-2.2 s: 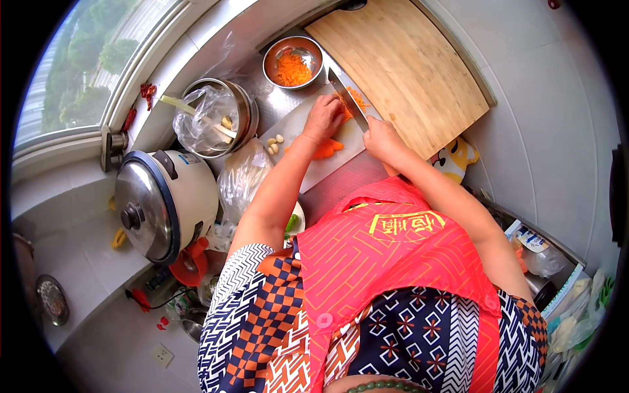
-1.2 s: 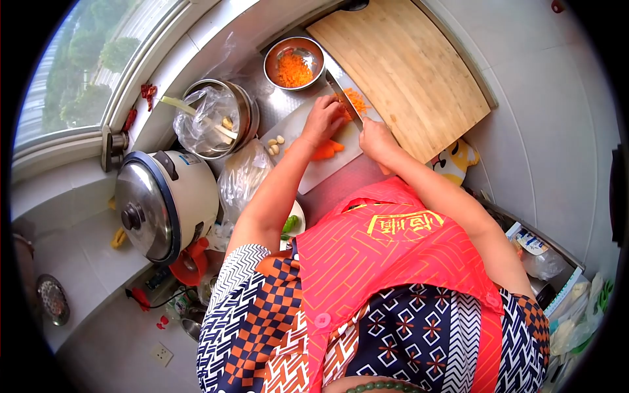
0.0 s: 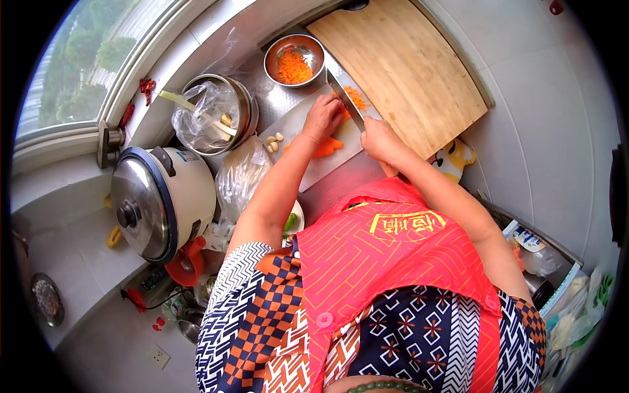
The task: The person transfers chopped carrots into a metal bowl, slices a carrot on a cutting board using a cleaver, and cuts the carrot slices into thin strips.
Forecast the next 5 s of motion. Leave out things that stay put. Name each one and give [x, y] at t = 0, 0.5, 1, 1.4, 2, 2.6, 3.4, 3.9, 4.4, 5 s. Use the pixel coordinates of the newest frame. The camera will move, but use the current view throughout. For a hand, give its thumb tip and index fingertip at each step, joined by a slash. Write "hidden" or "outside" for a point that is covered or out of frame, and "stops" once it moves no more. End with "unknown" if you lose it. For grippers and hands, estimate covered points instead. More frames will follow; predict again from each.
left hand: [340, 114]/[341, 105] [339, 115]/[341, 107] [345, 121]/[337, 98] [344, 120]/[340, 100] [329, 96]/[329, 91] [327, 97]/[329, 87] [341, 114]/[338, 108] [342, 119]/[339, 110] stops
right hand: [364, 133]/[366, 131] [360, 130]/[363, 126] [361, 128]/[364, 124] [365, 127]/[365, 121] [370, 130]/[370, 129] [373, 126]/[370, 119] [378, 135]/[374, 128] [375, 139]/[373, 134] [369, 137]/[371, 136] [364, 133]/[366, 128]

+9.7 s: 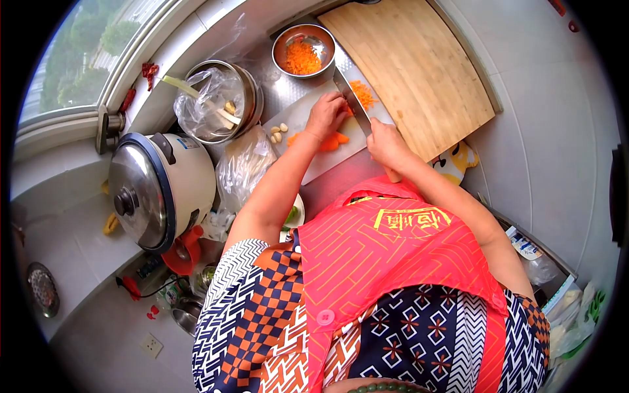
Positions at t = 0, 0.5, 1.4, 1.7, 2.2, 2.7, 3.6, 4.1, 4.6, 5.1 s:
left hand: [346, 113]/[343, 108] [347, 113]/[343, 108] [317, 105]/[318, 98] [331, 106]/[331, 98] [342, 116]/[338, 107] stops
right hand: [371, 135]/[373, 132] [363, 129]/[365, 122] [363, 127]/[365, 123] [363, 128]/[366, 122] [364, 127]/[366, 120] [374, 137]/[372, 128] [364, 131]/[366, 124] [369, 132]/[366, 122] [371, 139]/[371, 131] [359, 131]/[363, 124]

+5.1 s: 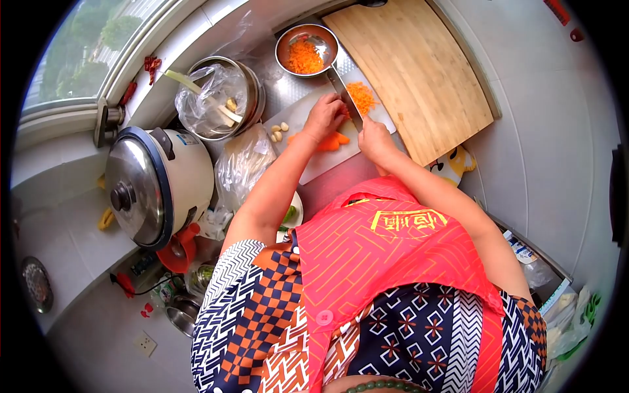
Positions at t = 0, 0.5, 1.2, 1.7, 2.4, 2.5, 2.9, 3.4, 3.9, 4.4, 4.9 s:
right hand: [359, 132]/[364, 125] [366, 128]/[366, 123] [375, 140]/[371, 133] [365, 136]/[365, 130] [364, 134]/[366, 128] [365, 132]/[366, 125] [372, 139]/[370, 130] [367, 139]/[369, 132] [361, 134]/[364, 128] [370, 134]/[367, 125] [372, 143]/[369, 132]

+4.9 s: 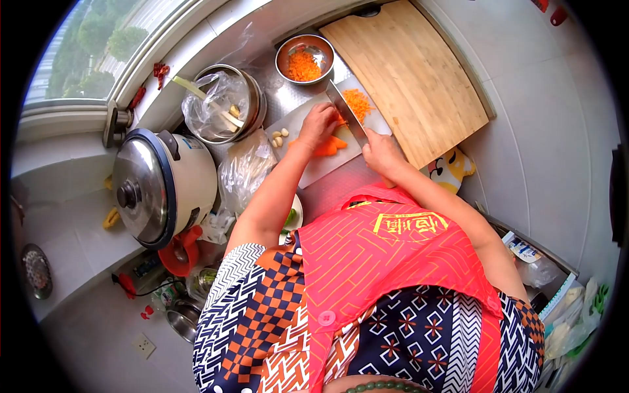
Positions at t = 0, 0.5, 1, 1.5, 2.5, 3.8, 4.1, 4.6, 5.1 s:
steel cleaver with wooden handle: [352, 118] [346, 114] [344, 112] [347, 113] [342, 112] stops
right hand: [368, 145]/[364, 135] [361, 139]/[361, 135] [357, 138]/[359, 131] [362, 139]/[360, 130] [355, 137]/[357, 132] [361, 138]/[358, 130] [360, 141]/[360, 134] [354, 137]/[356, 132] [355, 135]/[355, 128]

